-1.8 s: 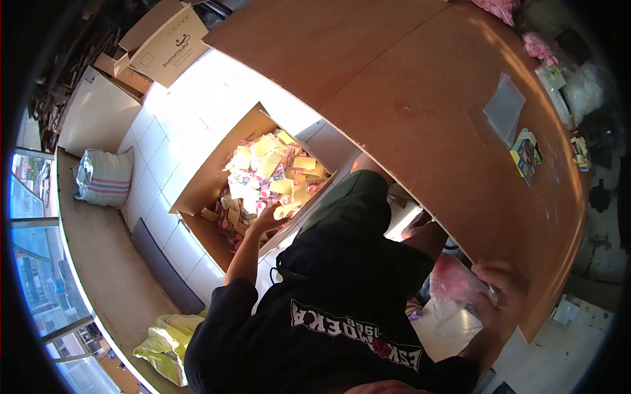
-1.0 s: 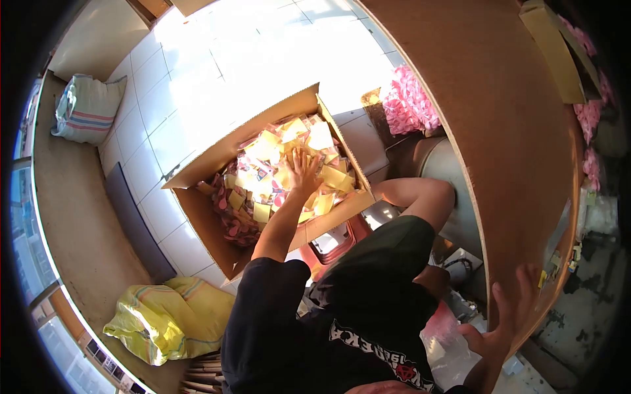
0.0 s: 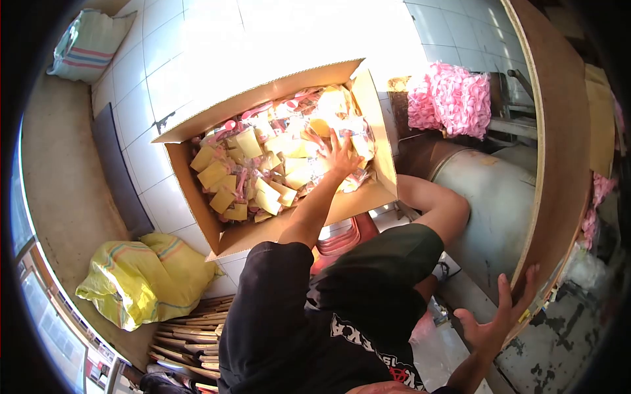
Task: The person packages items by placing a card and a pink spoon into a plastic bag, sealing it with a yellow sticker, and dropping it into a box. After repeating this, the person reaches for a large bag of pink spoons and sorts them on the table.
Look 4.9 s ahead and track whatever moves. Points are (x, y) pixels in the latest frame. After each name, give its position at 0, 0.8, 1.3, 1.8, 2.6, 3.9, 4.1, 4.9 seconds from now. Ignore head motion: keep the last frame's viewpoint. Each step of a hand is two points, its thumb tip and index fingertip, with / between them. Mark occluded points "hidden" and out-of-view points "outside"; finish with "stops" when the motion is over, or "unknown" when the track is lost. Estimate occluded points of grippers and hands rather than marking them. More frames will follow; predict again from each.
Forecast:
left hand: (359, 159)/(344, 131) (332, 226)/(321, 211) (313, 222)/(312, 218) (316, 222)/(316, 218) (318, 226)/(317, 224) (287, 187)/(292, 160) (287, 188)/(291, 160) (234, 152)/(212, 132)
right hand: (460, 312)/(506, 276) (471, 313)/(507, 279) (473, 312)/(508, 283) (478, 315)/(510, 283) (474, 317)/(507, 289) (479, 285)/(528, 271) (498, 283)/(529, 269) (508, 285)/(537, 272)

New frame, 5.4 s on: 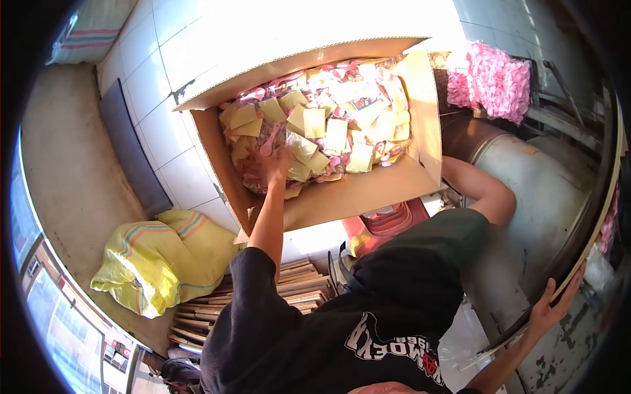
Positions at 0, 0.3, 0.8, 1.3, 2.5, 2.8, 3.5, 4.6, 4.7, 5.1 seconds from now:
left hand: (290, 150)/(250, 143) (294, 166)/(259, 155) (286, 157)/(280, 143) (383, 125)/(385, 82) (380, 157)/(389, 137) (379, 161)/(390, 137) (327, 160)/(329, 132) unknown
right hand: (559, 279)/(581, 268) (559, 278)/(582, 267) (558, 280)/(580, 269) (557, 282)/(581, 271) (552, 286)/(577, 279) (552, 284)/(578, 275) (562, 280)/(583, 269) (547, 357)/(559, 346) (579, 324)/(590, 310) unknown

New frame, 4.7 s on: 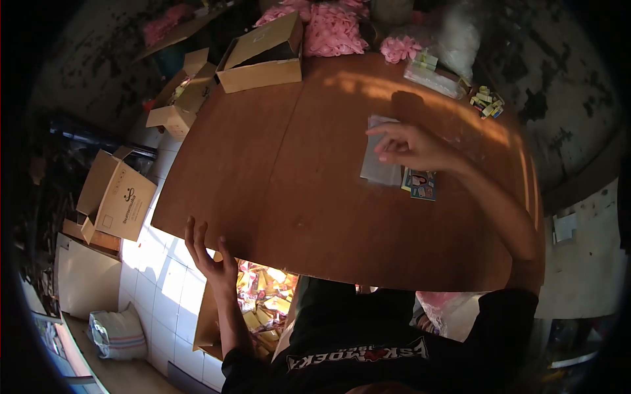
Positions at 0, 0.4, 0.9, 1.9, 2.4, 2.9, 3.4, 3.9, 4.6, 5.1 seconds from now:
large clear bag of pink spoons: (333, 33) (333, 33) (331, 30) (373, 22) (411, 143) (388, 189) (352, 123) (363, 95) stops
left hand: (222, 235)/(205, 222) (268, 182)/(256, 157) (271, 182)/(258, 157) (265, 188)/(255, 164) (275, 151)/(295, 147) (311, 236)/(308, 201) (320, 154)/(304, 139) (348, 111)/(330, 99) (344, 139)/(338, 126) (340, 146)/(337, 129)
right hand: (380, 158)/(369, 134) (343, 48)/(352, 54) (336, 36)/(344, 41) (401, 5)/(399, 7) (501, 65)/(474, 56) (412, 94)/(400, 96) (348, 67)/(347, 57) (357, 57)/(360, 47) (363, 126)/(358, 118) (361, 143)/(365, 137)

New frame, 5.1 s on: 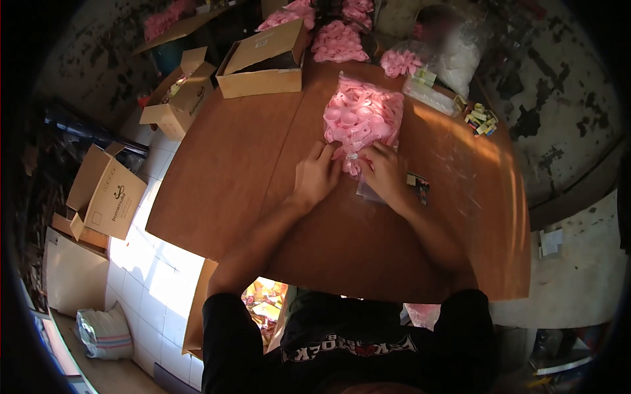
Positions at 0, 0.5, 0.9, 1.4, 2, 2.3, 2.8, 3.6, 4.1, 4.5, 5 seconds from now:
large clear bag of pink spoons: (363, 116) (361, 119) (348, 126) (336, 129) (339, 132) (327, 144) (324, 150) (344, 136) (351, 141) (359, 138) (369, 139)
left hand: (339, 163)/(337, 146) (345, 163)/(350, 152) (340, 167)/(345, 158) (340, 170)/(345, 161) (340, 172)/(345, 164) (344, 175)/(345, 168) (341, 173)/(343, 166) (342, 170)/(342, 164) (333, 165)/(329, 156) (334, 159)/(332, 150) (327, 153)/(328, 146)
right hand: (360, 161)/(364, 155) (363, 159)/(364, 155) (350, 163)/(348, 151) (356, 164)/(360, 149) (358, 164)/(358, 151) (316, 196)/(312, 191) (313, 231)/(320, 230) (356, 173)/(363, 164) (385, 171)/(388, 162) (382, 165)/(383, 147) (393, 161)/(392, 154)

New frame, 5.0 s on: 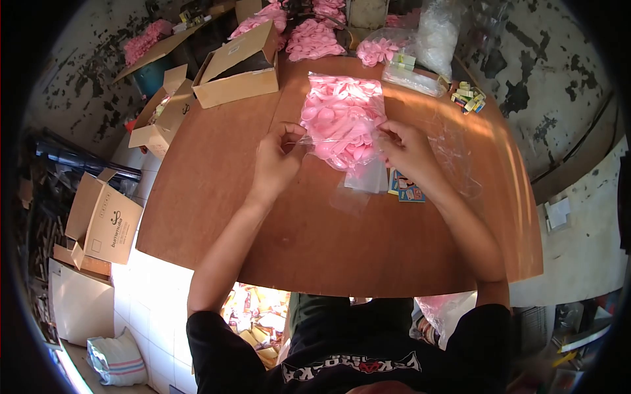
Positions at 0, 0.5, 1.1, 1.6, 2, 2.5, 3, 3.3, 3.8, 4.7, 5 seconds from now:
large clear bag of pink spoons: (343, 118) (341, 113) (341, 104) (342, 88) (341, 85) (338, 89) (339, 91) (341, 93) (336, 96) stops
bunch of pink spoons: hidden hidden hidden hidden hidden hidden hidden hidden (342, 162) (310, 193) (282, 151)
left hand: (303, 142)/(303, 135) (300, 145)/(297, 132) (334, 134)/(326, 113) (315, 96)/(312, 91) (311, 106)/(307, 102) outside outside (340, 255)/(349, 243) (349, 178)/(368, 180) (319, 189)/(329, 165) (290, 164)/(288, 161)
right hand: (376, 142)/(375, 135) (393, 128)/(398, 131) (361, 117)/(359, 114) (377, 91)/(379, 84) (334, 116)/(330, 105) (350, 81)/(354, 86) (350, 90)/(357, 80) (352, 119)/(353, 108) (369, 188)/(368, 186) (338, 222)/(336, 198) (340, 187)/(336, 166)

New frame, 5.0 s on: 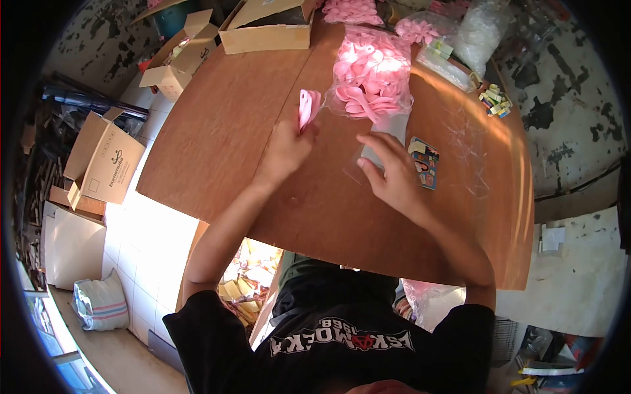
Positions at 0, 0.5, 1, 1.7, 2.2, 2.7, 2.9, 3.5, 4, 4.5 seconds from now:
bunch of pink spoons: (308, 110) (304, 92) (303, 97) (289, 109) stops
bunch of pink spoons: hidden hidden (358, 100) (355, 130) (319, 157) (313, 165) (301, 162) (260, 91) (277, 90) (275, 93)
left hand: (314, 124)/(311, 121) (315, 104)/(289, 89) (313, 110)/(289, 88) (344, 150)/(321, 121) (328, 156)/(337, 151) (319, 163)/(319, 147) (306, 159)/(305, 144) (263, 104)/(257, 90) (283, 95)/(269, 92) (283, 99)/(266, 97)
right hand: (363, 158)/(362, 136) (364, 115)/(358, 91) (373, 102)/(363, 89) (363, 133)/(359, 115) (351, 162)/(337, 126) (362, 103)/(360, 96) (362, 108)/(359, 101) (309, 115)/(314, 112) (356, 95)/(367, 95) (337, 98)/(361, 97)

